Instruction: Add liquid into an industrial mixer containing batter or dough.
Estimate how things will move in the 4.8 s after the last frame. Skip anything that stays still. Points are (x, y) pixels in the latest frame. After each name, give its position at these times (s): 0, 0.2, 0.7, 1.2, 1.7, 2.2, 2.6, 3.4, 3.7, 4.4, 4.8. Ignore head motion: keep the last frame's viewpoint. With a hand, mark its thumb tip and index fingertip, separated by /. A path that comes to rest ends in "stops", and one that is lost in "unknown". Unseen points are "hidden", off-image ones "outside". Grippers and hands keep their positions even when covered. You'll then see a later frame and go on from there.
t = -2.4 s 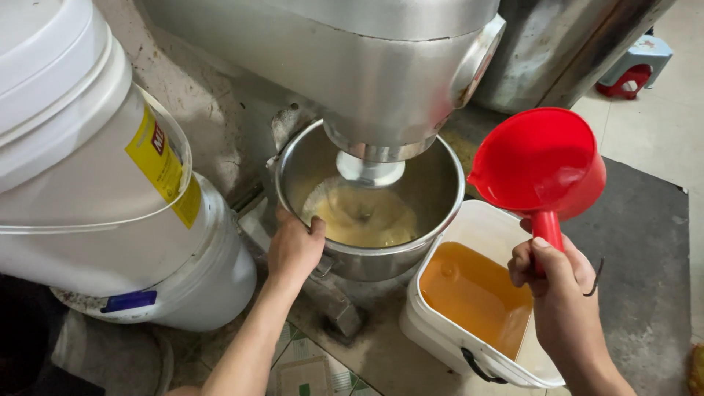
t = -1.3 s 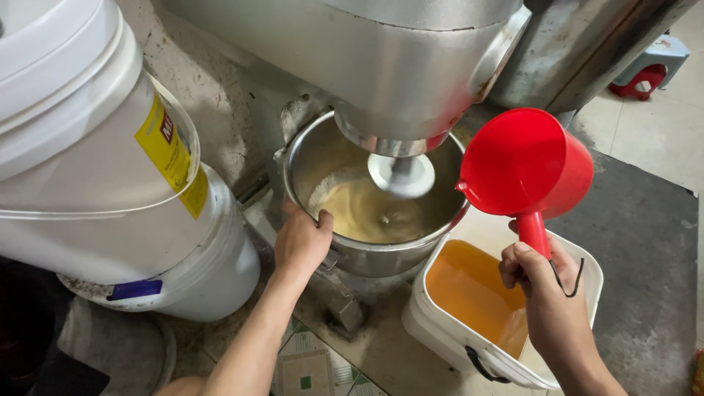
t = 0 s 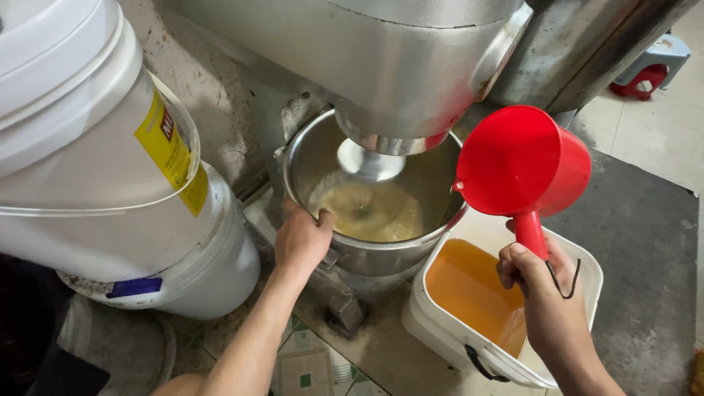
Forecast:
red plastic ladle with spout: (524, 171) (524, 171) (568, 186) (596, 198) (586, 193) (584, 192) (585, 192) (587, 179) (578, 171) (547, 165) (536, 167)
right hand: (518, 248)/(503, 230) (524, 245)/(504, 230) (578, 248)/(545, 234) (605, 250)/(569, 239) (596, 246)/(560, 236) (596, 248)/(559, 237) (594, 250)/(558, 237) (599, 240)/(562, 228) (587, 239)/(556, 222) (550, 234)/(529, 217) (536, 241)/(517, 224)

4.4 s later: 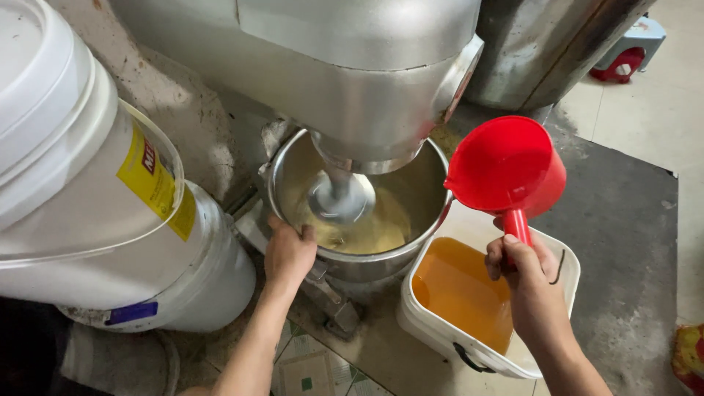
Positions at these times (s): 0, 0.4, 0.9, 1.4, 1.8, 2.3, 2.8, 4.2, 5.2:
red plastic ladle with spout: (507, 175) (497, 177) (493, 178) (494, 178) (494, 178) (525, 190) (548, 196) (537, 185) (537, 177)
right hand: (511, 240)/(494, 223) (500, 247)/(484, 230) (492, 252)/(479, 235) (491, 252)/(480, 234) (492, 252)/(480, 235) (538, 252)/(509, 238) (561, 251)/(531, 239) (545, 246)/(522, 234) (543, 244)/(520, 226)

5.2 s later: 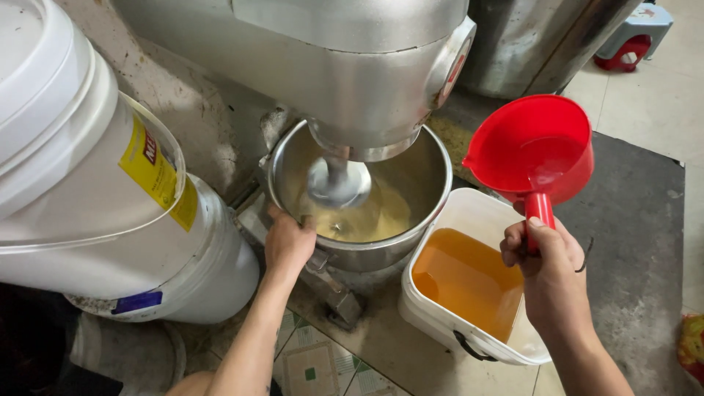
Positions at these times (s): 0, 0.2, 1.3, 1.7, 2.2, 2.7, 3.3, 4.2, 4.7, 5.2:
red plastic ladle with spout: (531, 160) (529, 159) (493, 160) (492, 159) (489, 160) (507, 162) (536, 172) (531, 173) (528, 169) (525, 169)
right hand: (537, 225)/(515, 209) (531, 227)/(510, 210) (494, 235)/(481, 220) (492, 235)/(481, 218) (489, 237)/(478, 222) (521, 228)/(495, 215) (542, 227)/(519, 233) (536, 229)/(512, 218) (535, 229)/(511, 218) (534, 227)/(506, 216)

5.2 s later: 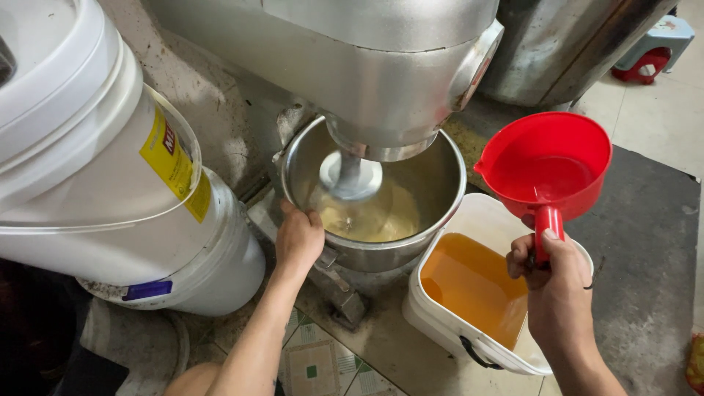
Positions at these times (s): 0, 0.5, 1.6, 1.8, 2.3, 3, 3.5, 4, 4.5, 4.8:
red plastic ladle with spout: (546, 175) (552, 171) (529, 168) (523, 166) (510, 166) (503, 165) (503, 165) (511, 169) (558, 178) (553, 174)
right hand: (552, 234)/(524, 222) (555, 236)/(532, 223) (531, 240)/(512, 221) (522, 241)/(505, 222) (507, 241)/(496, 224) (500, 243)/(490, 224) (498, 245)/(488, 225) (523, 241)/(498, 223) (560, 235)/(531, 220) (557, 236)/(528, 223)

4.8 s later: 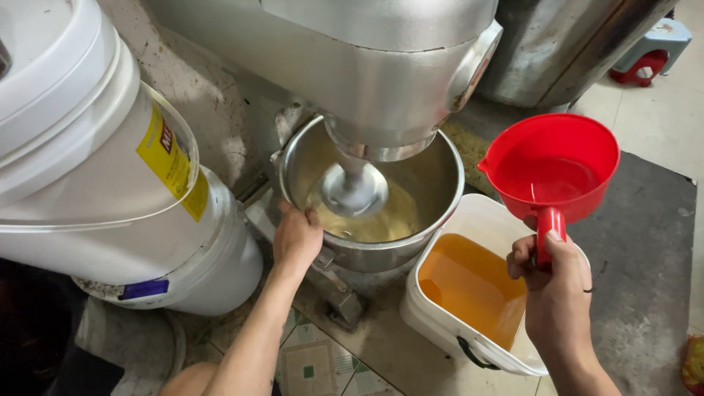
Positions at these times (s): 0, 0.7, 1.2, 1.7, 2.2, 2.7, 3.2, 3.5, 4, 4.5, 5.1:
red plastic ladle with spout: (551, 176) (547, 175) (549, 175) (548, 174) (545, 173) (541, 169) (522, 165) (514, 165) (504, 167) stops
right hand: (554, 237)/(526, 224) (551, 237)/(525, 225) (552, 239)/(526, 226) (551, 237)/(525, 223) (549, 238)/(523, 224) (543, 237)/(521, 220) (522, 243)/(505, 221) (510, 243)/(496, 222) (499, 244)/(489, 225) stops

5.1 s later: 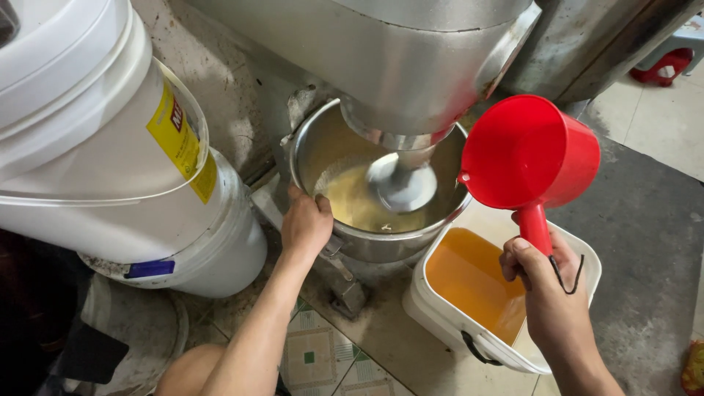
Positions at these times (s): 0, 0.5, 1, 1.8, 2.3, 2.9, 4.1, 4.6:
red plastic ladle with spout: (530, 162) (547, 167) (587, 185) (590, 197) (592, 196) (594, 190) (541, 168) (530, 166)
left hand: (319, 199)/(295, 187) (319, 200)/(295, 190) (320, 198)/(298, 195) (319, 198)/(301, 200) (319, 199)/(298, 197) (320, 200)/(302, 201) (319, 199)/(298, 191) (319, 200)/(295, 191)
right hand: (519, 245)/(510, 223) (556, 237)/(526, 221) (589, 238)/(559, 229) (590, 241)/(559, 238) (591, 240)/(557, 236) (590, 241)/(555, 229) (535, 243)/(517, 225) (520, 243)/(506, 223)

